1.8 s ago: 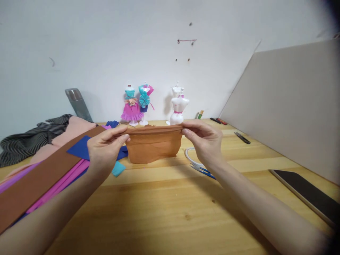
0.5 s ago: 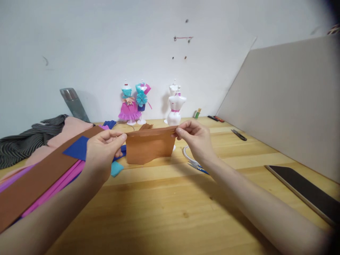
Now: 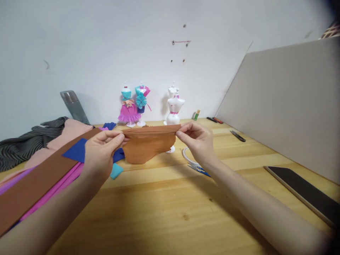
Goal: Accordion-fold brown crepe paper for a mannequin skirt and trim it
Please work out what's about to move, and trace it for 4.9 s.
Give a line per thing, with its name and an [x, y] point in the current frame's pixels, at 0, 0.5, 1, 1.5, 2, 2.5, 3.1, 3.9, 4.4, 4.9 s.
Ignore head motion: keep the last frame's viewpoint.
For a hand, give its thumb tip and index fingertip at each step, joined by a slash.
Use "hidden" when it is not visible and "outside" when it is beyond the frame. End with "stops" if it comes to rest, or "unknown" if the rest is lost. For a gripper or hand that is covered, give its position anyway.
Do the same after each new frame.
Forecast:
right hand: [177, 133]/[181, 135] [180, 132]/[184, 136] [180, 131]/[185, 135] [178, 131]/[182, 133] [178, 131]/[175, 125] [178, 131]/[173, 129] [177, 131]/[173, 132] [175, 131]/[178, 134] stops

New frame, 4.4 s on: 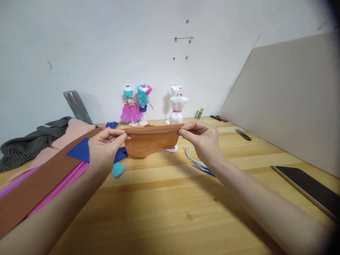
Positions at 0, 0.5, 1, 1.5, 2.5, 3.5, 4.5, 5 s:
right hand: [179, 131]/[183, 132] [179, 131]/[183, 132] [178, 131]/[183, 131] [178, 132]/[176, 129] [177, 133]/[182, 134] [177, 132]/[176, 128] [176, 132]/[179, 135] [178, 131]/[181, 133]

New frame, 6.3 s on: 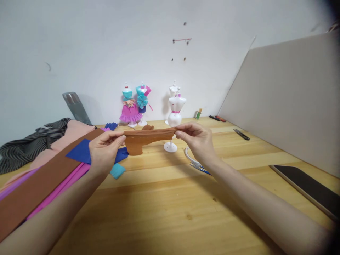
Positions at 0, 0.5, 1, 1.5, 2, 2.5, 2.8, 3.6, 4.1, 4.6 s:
right hand: [176, 132]/[177, 130] [174, 133]/[173, 131] [175, 134]/[175, 135] [174, 135]/[178, 137] [174, 135]/[179, 136] [174, 134]/[180, 135] [175, 133]/[176, 131] [174, 134]/[174, 135] [174, 135]/[176, 135] [175, 134]/[177, 134]

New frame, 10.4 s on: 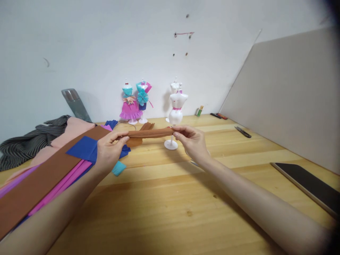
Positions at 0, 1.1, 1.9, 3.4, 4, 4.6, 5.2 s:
brown crepe paper sheet: [150, 134] [151, 135] [149, 137] [150, 155] [150, 155] [151, 156] [148, 155]
left hand: [127, 136]/[128, 133] [129, 136]/[127, 135] [128, 137]/[128, 130] [134, 155]/[136, 157] [135, 155]/[145, 153] [138, 158]/[146, 156] [133, 157]/[146, 154]
right hand: [174, 133]/[173, 129] [174, 134]/[176, 133] [171, 137]/[174, 138] [164, 155]/[164, 156] [164, 157]/[156, 155] [161, 159]/[157, 156] [162, 158]/[151, 154]

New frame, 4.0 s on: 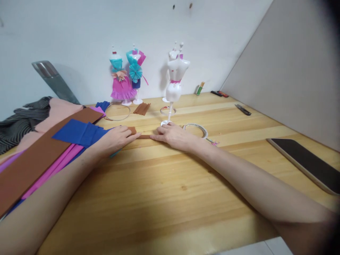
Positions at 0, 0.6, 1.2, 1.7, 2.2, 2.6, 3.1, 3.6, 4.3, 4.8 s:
brown crepe paper sheet: [145, 137] [146, 137] [142, 136] [144, 135] [138, 144] [155, 135] [164, 123] [169, 111] stops
left hand: [129, 137]/[139, 134] [132, 141]/[141, 138] [127, 139]/[141, 136] [123, 136]/[140, 131] [148, 116]/[150, 114] [173, 95]/[168, 99] [182, 84]/[173, 91] [181, 86]/[174, 91] [175, 87]/[169, 90] [173, 87]/[168, 90]
right hand: [159, 138]/[151, 136] [157, 140]/[152, 138] [157, 139]/[146, 136] [162, 134]/[149, 128] [164, 114]/[150, 114] [168, 86]/[152, 78] [175, 87]/[177, 91] [174, 94]/[172, 93] [179, 95]/[185, 95] [180, 93]/[178, 87]

